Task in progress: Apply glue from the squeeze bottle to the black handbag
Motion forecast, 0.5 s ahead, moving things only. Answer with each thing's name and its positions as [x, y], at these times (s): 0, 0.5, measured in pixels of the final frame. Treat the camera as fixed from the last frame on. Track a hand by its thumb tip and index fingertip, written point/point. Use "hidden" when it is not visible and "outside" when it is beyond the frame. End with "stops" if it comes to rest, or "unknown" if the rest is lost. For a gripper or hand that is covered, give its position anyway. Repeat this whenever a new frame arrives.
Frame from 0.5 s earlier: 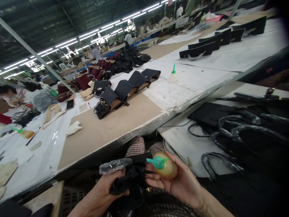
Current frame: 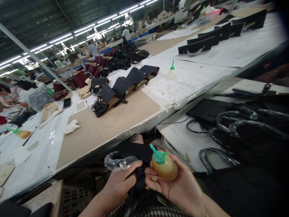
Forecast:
amber glue squeeze bottle with green nozzle: [165, 166] [171, 168]
black handbag with plastic-wrapped handles: [130, 172] [124, 173]
left hand: [131, 179]/[140, 179] [124, 165]/[123, 166]
right hand: [165, 152]/[152, 162] [169, 154]/[158, 157]

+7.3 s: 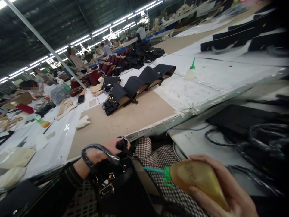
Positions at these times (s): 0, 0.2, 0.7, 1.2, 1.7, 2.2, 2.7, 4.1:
amber glue squeeze bottle with green nozzle: [195, 180] [184, 170] [175, 160] [178, 171] [180, 180] [181, 179] [190, 169] [176, 170]
black handbag with plastic-wrapped handles: [124, 190] [128, 186] [128, 185] [129, 185] [129, 185] [128, 188] [132, 174] [128, 183]
left hand: [126, 153]/[127, 151] [132, 151]/[133, 150] [134, 151]/[135, 149] [136, 152]/[136, 149] [137, 152]/[136, 150] [136, 160]/[135, 156] [126, 174]/[132, 173] [129, 195]/[137, 201]
right hand: [191, 181]/[192, 160] [181, 174]/[183, 154] [170, 165]/[170, 147] [174, 176]/[171, 157] [175, 186]/[170, 168] [175, 184]/[172, 167] [185, 168]/[188, 157] [171, 166]/[172, 161]

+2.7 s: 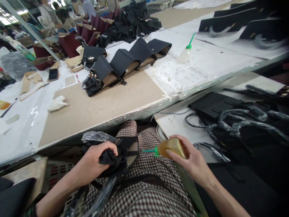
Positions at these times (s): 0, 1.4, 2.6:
amber glue squeeze bottle with green nozzle: [171, 148] [158, 150] [162, 166]
black handbag with plastic-wrapped handles: [115, 158] [110, 166] [112, 166]
left hand: [108, 158]/[115, 157] [111, 176]/[118, 182] [112, 174]/[118, 179]
right hand: [167, 149]/[170, 138] [154, 147]/[155, 142] [160, 162]/[158, 159]

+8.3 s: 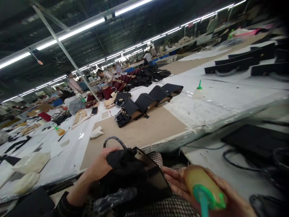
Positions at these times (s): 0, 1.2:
amber glue squeeze bottle with green nozzle: [202, 187] [179, 182]
black handbag with plastic-wrapped handles: [131, 180] [145, 195]
left hand: [123, 162]/[123, 160] [159, 196]/[154, 183]
right hand: [210, 172]/[182, 172] [180, 167]/[170, 169]

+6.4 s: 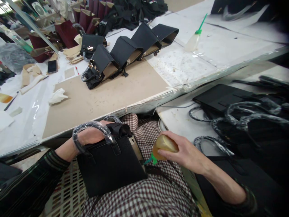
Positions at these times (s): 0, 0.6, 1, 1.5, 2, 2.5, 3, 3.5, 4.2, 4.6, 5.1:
amber glue squeeze bottle with green nozzle: [164, 148] [175, 144] [185, 135] [146, 77] [148, 84] [148, 84] [148, 84] [152, 93] [165, 128] [176, 135] [166, 141]
black handbag with plastic-wrapped handles: hidden [119, 164] [115, 164] [108, 161] [108, 161] [106, 160] [111, 157] [110, 158] [108, 164] [112, 163] [114, 167]
right hand: [159, 149]/[158, 141] [173, 141]/[172, 137] [192, 134]/[179, 124] [144, 82]/[149, 72] [143, 136]/[145, 143] [134, 149]/[134, 151] [156, 102]/[161, 96] [153, 91]/[154, 87] [167, 129]/[166, 117] [176, 133]/[177, 125] [162, 142]/[166, 129]

